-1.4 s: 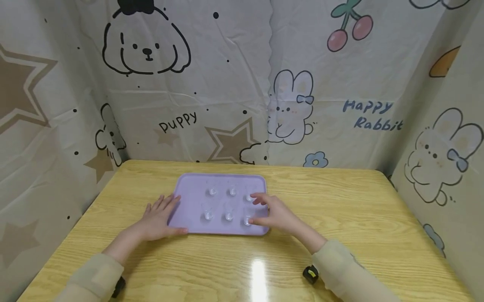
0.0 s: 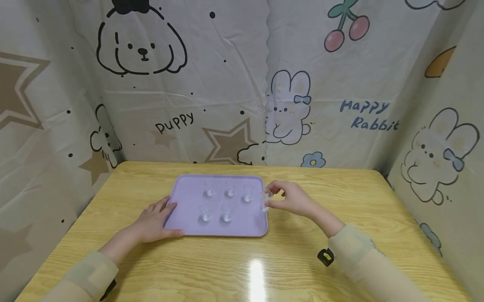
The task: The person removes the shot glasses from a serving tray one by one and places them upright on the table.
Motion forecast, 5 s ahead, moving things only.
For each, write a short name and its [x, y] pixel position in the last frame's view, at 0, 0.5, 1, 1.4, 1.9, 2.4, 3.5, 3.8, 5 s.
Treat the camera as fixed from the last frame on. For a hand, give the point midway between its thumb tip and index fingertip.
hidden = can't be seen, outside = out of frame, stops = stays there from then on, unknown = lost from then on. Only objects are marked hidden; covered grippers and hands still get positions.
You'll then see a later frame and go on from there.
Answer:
clear shot glass: [266, 202] [284, 183] [288, 182] stops
right hand: [264, 197] [283, 178] [287, 177] [289, 178] [291, 174] [290, 168] [242, 196] [233, 203] [233, 204]

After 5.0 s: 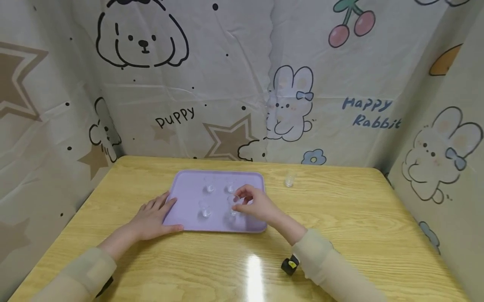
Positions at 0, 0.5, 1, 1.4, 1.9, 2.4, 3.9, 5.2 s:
clear shot glass: [233, 206] [257, 196] [286, 186] [306, 179] stops
right hand: [234, 201] [255, 193] [286, 180] [306, 174] [310, 174] [310, 175] [309, 161] [245, 187]

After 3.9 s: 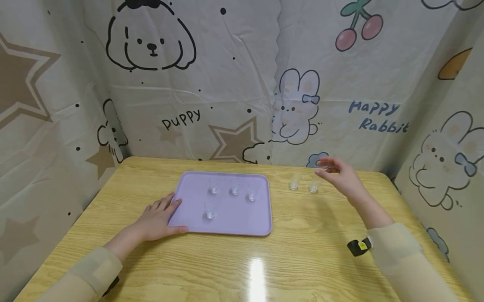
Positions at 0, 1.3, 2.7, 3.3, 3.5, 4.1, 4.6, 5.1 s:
clear shot glass: [209, 211] [209, 211] [211, 209] [221, 203] [231, 198] [268, 180] [310, 167] [335, 166]
right hand: [315, 164] [250, 189] [211, 207] [220, 200] [230, 195] [267, 178] [308, 164] [333, 162]

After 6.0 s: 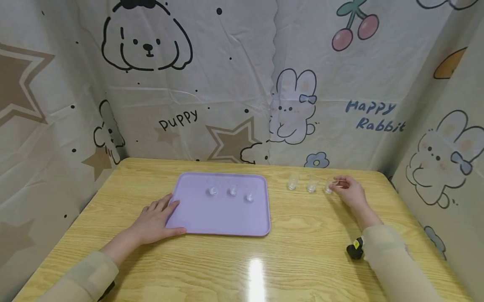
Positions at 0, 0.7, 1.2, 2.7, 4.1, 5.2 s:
clear shot glass: [249, 195] [249, 195] [249, 195] [249, 195] [256, 193] [294, 194]
right hand: [329, 181] [332, 178] [335, 168] [263, 177] [255, 185] [294, 187]

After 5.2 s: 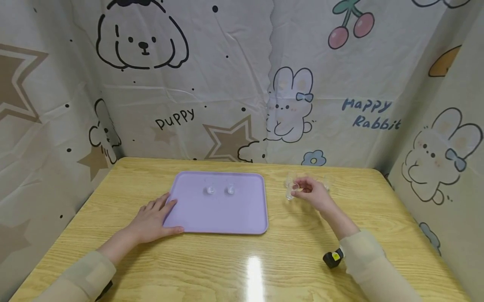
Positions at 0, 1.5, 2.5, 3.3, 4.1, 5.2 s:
clear shot glass: [230, 187] [230, 187] [230, 187] [230, 187] [233, 184] [249, 175]
right hand: [291, 186] [294, 185] [265, 170] [237, 173] [230, 182] [247, 172]

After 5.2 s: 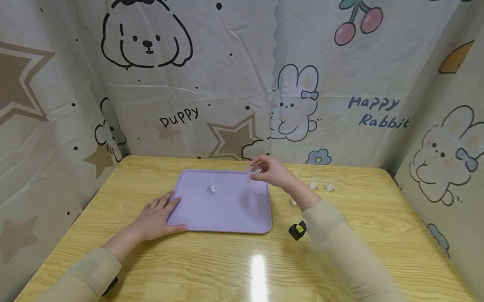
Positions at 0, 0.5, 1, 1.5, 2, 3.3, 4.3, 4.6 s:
clear shot glass: [253, 174] [282, 166] [314, 171] [318, 189] [315, 197] [313, 197] [313, 197] hidden
right hand: [250, 171] [279, 161] [310, 167] [315, 184] [312, 192] [314, 176] [274, 154] [256, 154]

